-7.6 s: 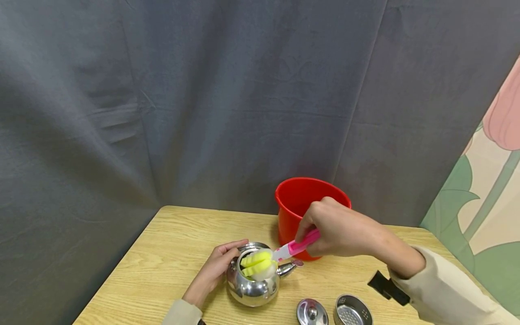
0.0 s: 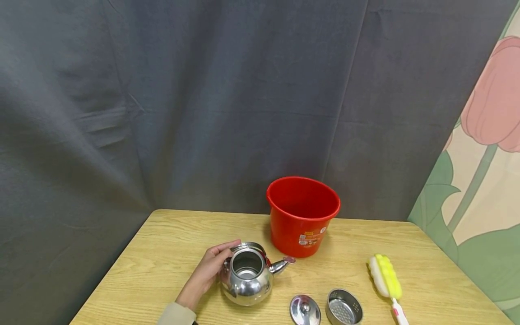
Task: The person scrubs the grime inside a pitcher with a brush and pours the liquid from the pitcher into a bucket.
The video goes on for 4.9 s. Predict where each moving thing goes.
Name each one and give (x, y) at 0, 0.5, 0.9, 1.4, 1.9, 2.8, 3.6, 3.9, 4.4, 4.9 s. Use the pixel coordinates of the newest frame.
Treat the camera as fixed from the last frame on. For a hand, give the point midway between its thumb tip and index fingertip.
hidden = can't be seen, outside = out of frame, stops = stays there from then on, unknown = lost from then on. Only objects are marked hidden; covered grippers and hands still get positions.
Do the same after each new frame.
stainless steel pitcher with spout: (246, 275) (246, 275) (246, 275) (246, 275) (246, 275) (247, 275) (246, 275) (247, 276) (249, 274) (256, 267)
left hand: (242, 247) (243, 247) (243, 245) (239, 245) (236, 249) (240, 251) (239, 249) (240, 249) (242, 246) (247, 237)

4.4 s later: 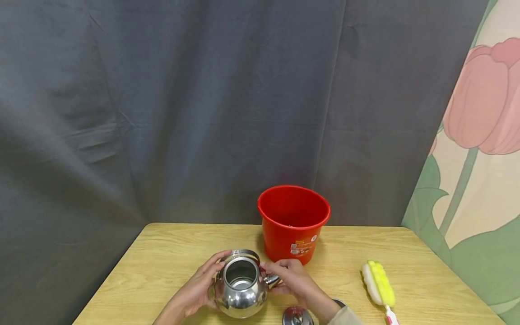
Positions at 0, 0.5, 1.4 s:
stainless steel pitcher with spout: (241, 285) (246, 277) (265, 240)
left hand: (233, 257) (237, 247) (256, 212)
right hand: (269, 268) (276, 260) (296, 226)

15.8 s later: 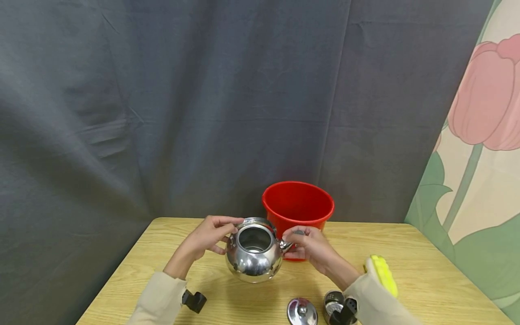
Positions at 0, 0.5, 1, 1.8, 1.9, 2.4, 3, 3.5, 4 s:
stainless steel pitcher with spout: (254, 250) (250, 260) (248, 273) (249, 283) stops
left hand: (245, 226) (242, 237) (241, 249) (242, 259) stops
right hand: (290, 238) (285, 249) (283, 260) (282, 268) (282, 268) (281, 268) (282, 267) (299, 260) (325, 263)

